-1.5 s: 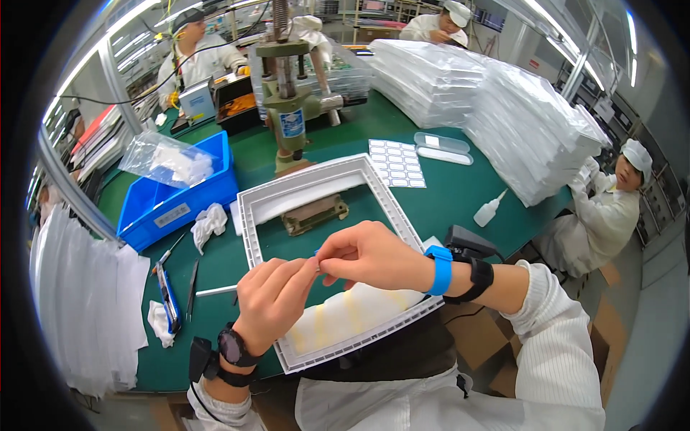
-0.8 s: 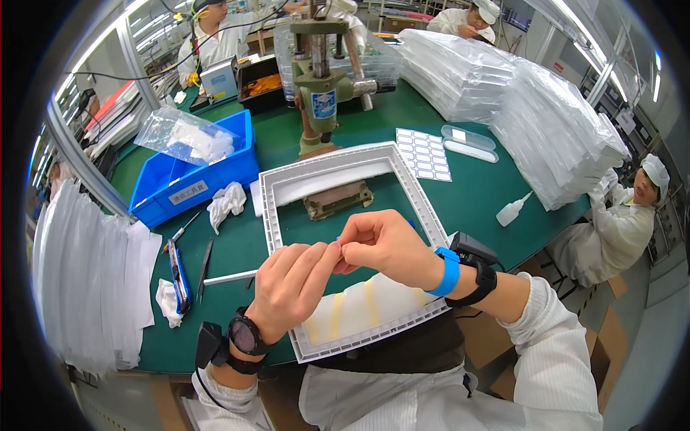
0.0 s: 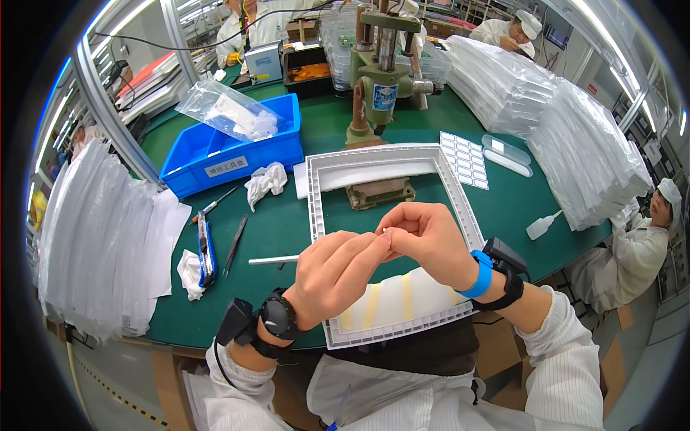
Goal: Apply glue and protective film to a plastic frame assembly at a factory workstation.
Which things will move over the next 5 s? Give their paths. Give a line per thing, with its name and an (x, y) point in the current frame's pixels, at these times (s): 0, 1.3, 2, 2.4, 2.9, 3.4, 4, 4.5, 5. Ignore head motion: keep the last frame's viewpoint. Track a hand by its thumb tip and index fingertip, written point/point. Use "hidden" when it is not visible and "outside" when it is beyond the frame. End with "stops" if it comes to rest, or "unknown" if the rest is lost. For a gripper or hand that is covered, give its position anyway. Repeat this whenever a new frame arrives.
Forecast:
left hand: (375, 250)/(382, 236) (382, 246)/(378, 244) (383, 245)/(382, 237) (371, 242)/(375, 234) (366, 243)/(370, 233) (364, 243)/(369, 232) (349, 230)/(349, 222) (353, 224)/(353, 218) (355, 226)/(355, 220)
right hand: (387, 235)/(379, 237) (437, 327)/(437, 324) (403, 242)/(394, 240) (381, 236)/(375, 237) (373, 238)/(368, 238) (370, 242)/(370, 240) (472, 181)/(464, 183) (473, 207)/(473, 211) (469, 213)/(475, 219)

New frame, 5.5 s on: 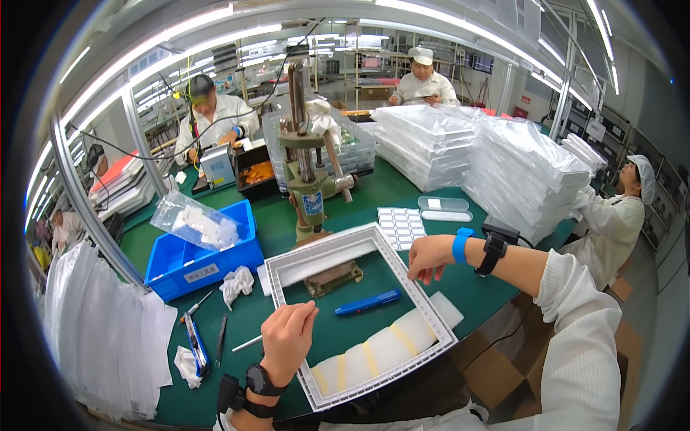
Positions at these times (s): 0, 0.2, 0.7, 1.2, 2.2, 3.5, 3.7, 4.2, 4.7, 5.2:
blue pen-shaped tool: (368, 303) (368, 303) (368, 303) (368, 303) (329, 302) (396, 350) (393, 335) (435, 264) (379, 269) (341, 273)
left hand: (314, 312)/(311, 308) (315, 311)/(312, 307) (313, 313)/(310, 309) (310, 313)/(307, 310) (265, 279)/(260, 276) unknown
right hand: (410, 279)/(418, 277) (407, 279)/(405, 283) (404, 278)/(400, 281) (382, 290)/(375, 272) (332, 309)/(321, 300) (401, 350)/(390, 354) (404, 338)/(395, 342) (440, 265)/(434, 262) (365, 265)/(367, 267) (332, 261)/(336, 264)

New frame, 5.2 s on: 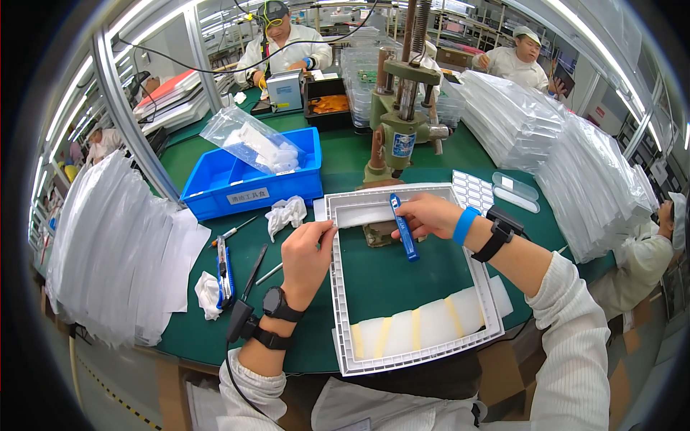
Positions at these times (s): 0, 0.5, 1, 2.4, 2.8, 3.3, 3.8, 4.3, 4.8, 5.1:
blue pen-shaped tool: (403, 227) (384, 278) (401, 280) stops
left hand: (333, 229)/(330, 225) (313, 225)/(310, 223) (301, 226)/(297, 225) (293, 228)/(289, 224) (284, 227)/(281, 223) (297, 230)/(290, 216) (304, 235)/(298, 214) (307, 226)/(306, 213) (295, 220)/(303, 210) (281, 218)/(286, 205)
right hand: (397, 212)/(399, 217) (384, 287)/(381, 276) (443, 278)/(430, 268) (370, 358)/(371, 347) (348, 406)/(351, 402) (439, 339)/(444, 336) (411, 368)/(416, 366) (410, 366)/(414, 365) (409, 362)/(414, 361) (401, 363)/(404, 361)

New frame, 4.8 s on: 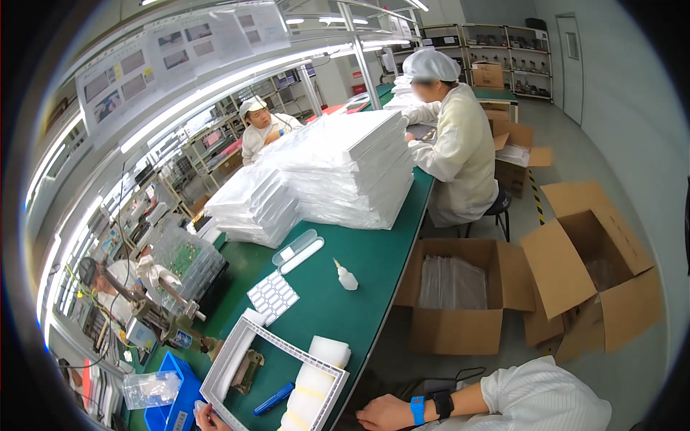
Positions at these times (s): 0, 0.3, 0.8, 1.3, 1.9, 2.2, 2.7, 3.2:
left hand: (209, 414)/(206, 406) (201, 420)/(196, 412) outside (224, 422)/(219, 413) (276, 430)/(272, 426) outside outside outside
right hand: (362, 424)/(367, 418) (357, 430)/(362, 425) stops

